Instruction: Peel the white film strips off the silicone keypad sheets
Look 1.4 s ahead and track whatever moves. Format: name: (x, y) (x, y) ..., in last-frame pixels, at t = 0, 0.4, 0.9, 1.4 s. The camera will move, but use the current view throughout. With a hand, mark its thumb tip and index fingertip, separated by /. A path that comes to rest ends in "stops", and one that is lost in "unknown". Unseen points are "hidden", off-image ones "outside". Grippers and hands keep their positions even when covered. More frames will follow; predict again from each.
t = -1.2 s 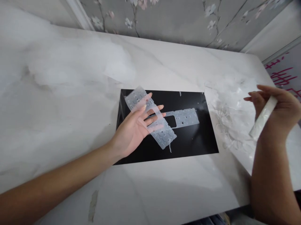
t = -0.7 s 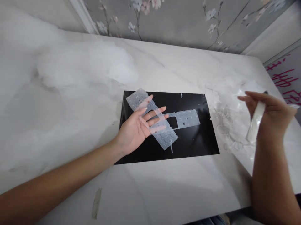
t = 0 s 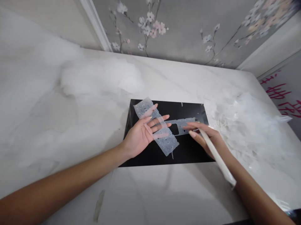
translucent silicone keypad sheet: (157, 127) (156, 129) (156, 130) (164, 132)
white film strip: (217, 157) (196, 162) (195, 163) (229, 147)
left hand: (151, 115)/(154, 104) (156, 122)/(163, 108) (154, 121)/(161, 107) (172, 134)/(157, 110)
right hand: (190, 133)/(186, 125) (179, 146)/(173, 133) (180, 143)/(175, 131) (206, 124)/(191, 114)

